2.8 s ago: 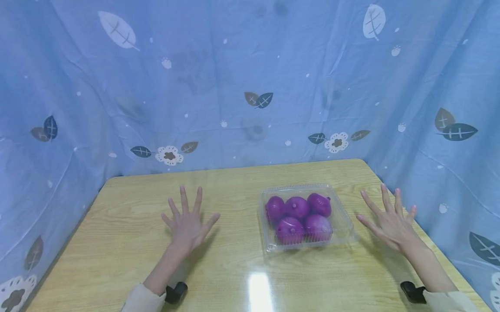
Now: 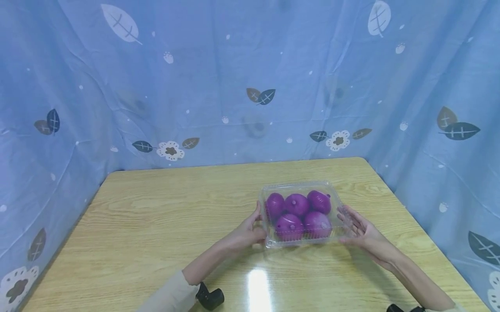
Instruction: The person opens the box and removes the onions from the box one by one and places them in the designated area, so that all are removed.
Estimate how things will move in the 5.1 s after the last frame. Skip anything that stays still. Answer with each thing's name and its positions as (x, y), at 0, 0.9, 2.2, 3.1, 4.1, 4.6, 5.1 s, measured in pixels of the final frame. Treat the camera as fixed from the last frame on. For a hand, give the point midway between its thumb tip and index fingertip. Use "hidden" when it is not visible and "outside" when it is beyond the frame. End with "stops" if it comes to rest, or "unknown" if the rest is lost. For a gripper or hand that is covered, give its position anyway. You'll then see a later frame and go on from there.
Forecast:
left hand: (264, 218) (263, 218) (266, 218) (269, 221) (273, 226) (274, 232) (273, 222)
right hand: (346, 222) (348, 226) (353, 226) (354, 227) (354, 228) (354, 228) (357, 219)

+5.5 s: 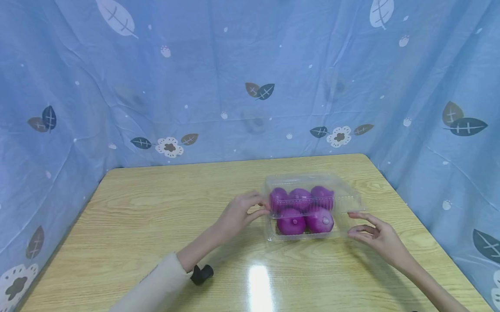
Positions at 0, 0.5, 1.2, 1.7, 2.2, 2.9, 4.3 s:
clear plastic clamshell box: (309, 205) (311, 198) (317, 203) (319, 206) stops
purple onion: (279, 199) (279, 199) (279, 199) (279, 199) (279, 199) (279, 199) (298, 209)
left hand: (271, 213) (272, 174) (274, 147) (278, 157) (276, 167) (277, 167) (304, 222)
right hand: (353, 228) (357, 243) (376, 253) (377, 254) (378, 255) stops

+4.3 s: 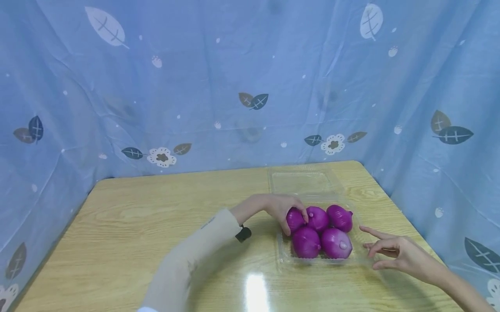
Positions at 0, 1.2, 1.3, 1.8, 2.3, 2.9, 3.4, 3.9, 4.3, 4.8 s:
purple onion: (294, 218) (288, 208) (286, 207) (275, 202) (258, 194) (238, 177) (241, 168) (247, 177) stops
left hand: (299, 231) (301, 214) (298, 211) (286, 205) (270, 199) (248, 177) (249, 169) (254, 179) (252, 179) (248, 178)

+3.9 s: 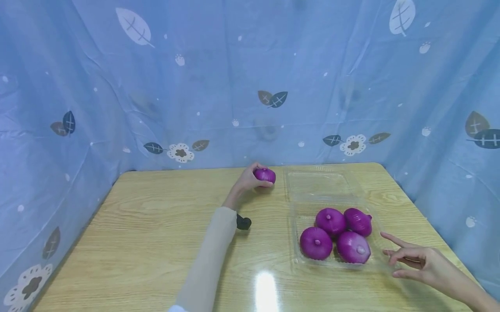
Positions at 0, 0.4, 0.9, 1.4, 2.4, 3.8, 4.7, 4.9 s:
left hand: (270, 178) (268, 178) (264, 176) (261, 178) (254, 172) (288, 195) (326, 231) (328, 237)

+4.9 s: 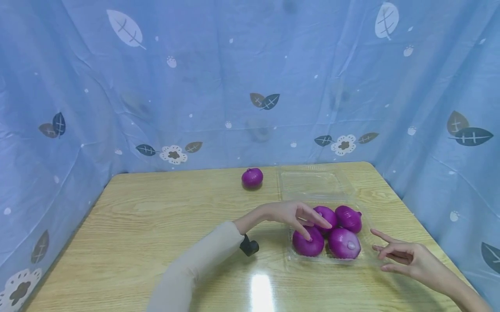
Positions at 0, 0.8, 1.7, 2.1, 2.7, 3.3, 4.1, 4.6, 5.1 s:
purple onion: (309, 242) (307, 243) (316, 227) (316, 221) (303, 214) (287, 208) (255, 195) (241, 186) (226, 177)
left hand: (321, 235) (318, 255) (325, 233) (327, 229) (320, 217) (303, 210) (269, 197) (251, 186) (236, 176)

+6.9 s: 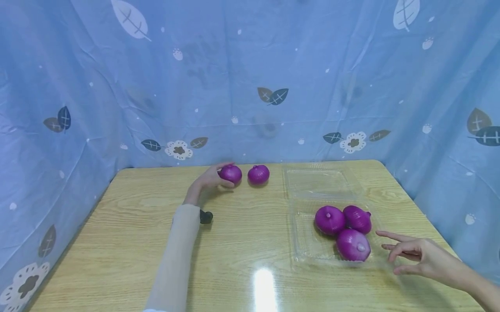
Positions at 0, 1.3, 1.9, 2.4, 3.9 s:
left hand: (234, 175) (232, 176) (224, 173) (221, 178) (314, 207)

